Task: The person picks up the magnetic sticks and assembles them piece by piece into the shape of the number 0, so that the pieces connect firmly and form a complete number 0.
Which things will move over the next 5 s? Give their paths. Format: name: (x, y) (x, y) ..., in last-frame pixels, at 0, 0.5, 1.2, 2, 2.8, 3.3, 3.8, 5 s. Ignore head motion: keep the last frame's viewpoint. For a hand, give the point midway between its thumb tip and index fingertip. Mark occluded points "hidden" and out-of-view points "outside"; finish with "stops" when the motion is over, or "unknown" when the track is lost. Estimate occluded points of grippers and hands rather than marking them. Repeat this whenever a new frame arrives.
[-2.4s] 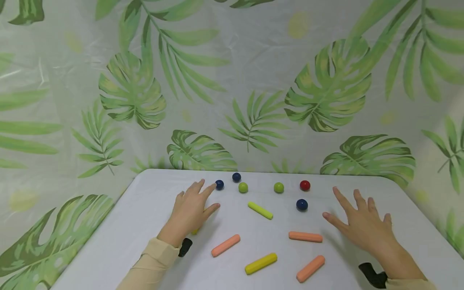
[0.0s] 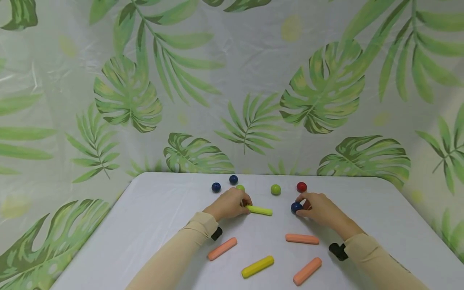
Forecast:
dark blue magnetic ball: (296, 208) (290, 208) (285, 209) stops
left hand: (254, 209) (255, 207) (259, 206) (260, 206) (256, 201) (235, 185) (221, 181) (221, 186)
right hand: (299, 208) (293, 208) (288, 210) stops

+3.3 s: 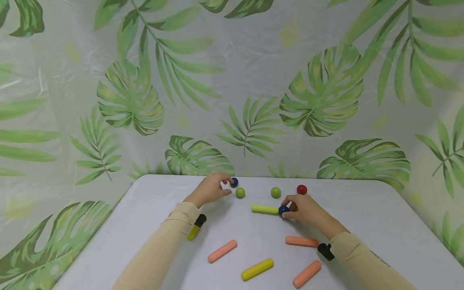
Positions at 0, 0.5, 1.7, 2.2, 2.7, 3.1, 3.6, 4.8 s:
dark blue magnetic ball: (216, 189) (216, 189) (216, 190) (216, 191) (221, 197) (230, 202) (239, 206) (241, 206)
left hand: (235, 188) (222, 183) (221, 188) (221, 190) (226, 197) (235, 202) (244, 205) (242, 203)

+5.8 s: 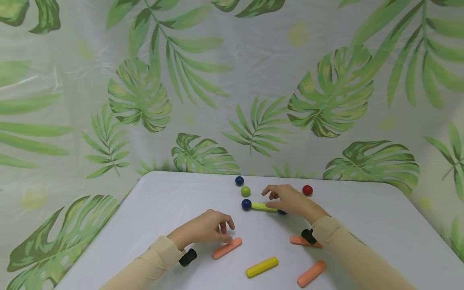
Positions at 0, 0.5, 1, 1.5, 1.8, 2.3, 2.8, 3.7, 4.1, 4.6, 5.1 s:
salmon pink magnetic stick: (227, 248) (227, 248) (228, 247) (228, 247) (229, 246) (228, 243) (232, 231) (239, 221) stops
left hand: (236, 235) (234, 247) (232, 248) (231, 248) (231, 248) (230, 244) (236, 232) (244, 220) stops
right hand: (266, 200) (256, 201) (252, 201) (249, 201) stops

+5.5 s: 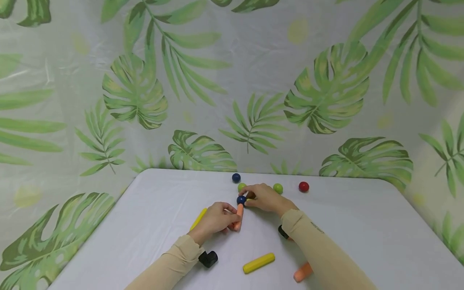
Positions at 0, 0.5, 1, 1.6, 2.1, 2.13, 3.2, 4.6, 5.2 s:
light green magnetic ball: (241, 188) (241, 188) (241, 188) (241, 188) (241, 188) (241, 188) (239, 184) (225, 211) (228, 233)
left hand: (242, 215) (243, 215) (235, 197) (239, 183) (244, 186) (244, 186) (243, 184) (230, 211) (234, 233)

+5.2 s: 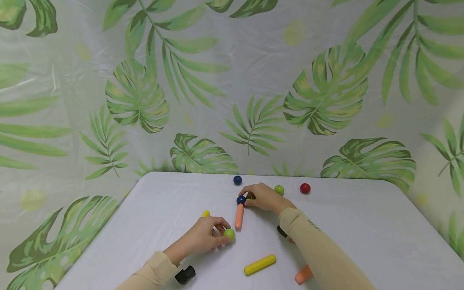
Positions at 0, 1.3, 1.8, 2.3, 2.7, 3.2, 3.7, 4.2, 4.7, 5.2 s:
yellow magnetic stick: (260, 265) (260, 265) (260, 265) (260, 265) (260, 265) (258, 265) (258, 271) (256, 273) (243, 265) (236, 261)
right hand: (245, 199) (245, 200) (250, 197) (261, 215) (264, 243) (261, 266) (258, 273) (255, 271) (245, 260) (237, 257)

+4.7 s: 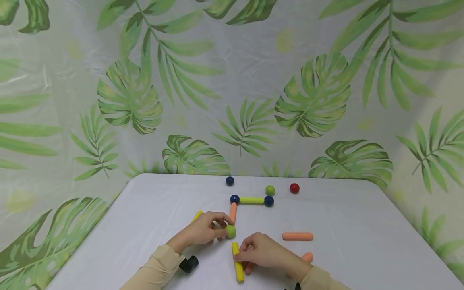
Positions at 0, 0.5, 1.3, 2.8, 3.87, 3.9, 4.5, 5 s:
yellow magnetic stick: (238, 262) (231, 258) (228, 253) stops
left hand: (234, 228) (234, 228) (234, 227) (233, 227) (225, 180) (225, 179) (234, 175) (235, 177)
right hand: (240, 257) (232, 254) (229, 250) (236, 245) (234, 228) stops

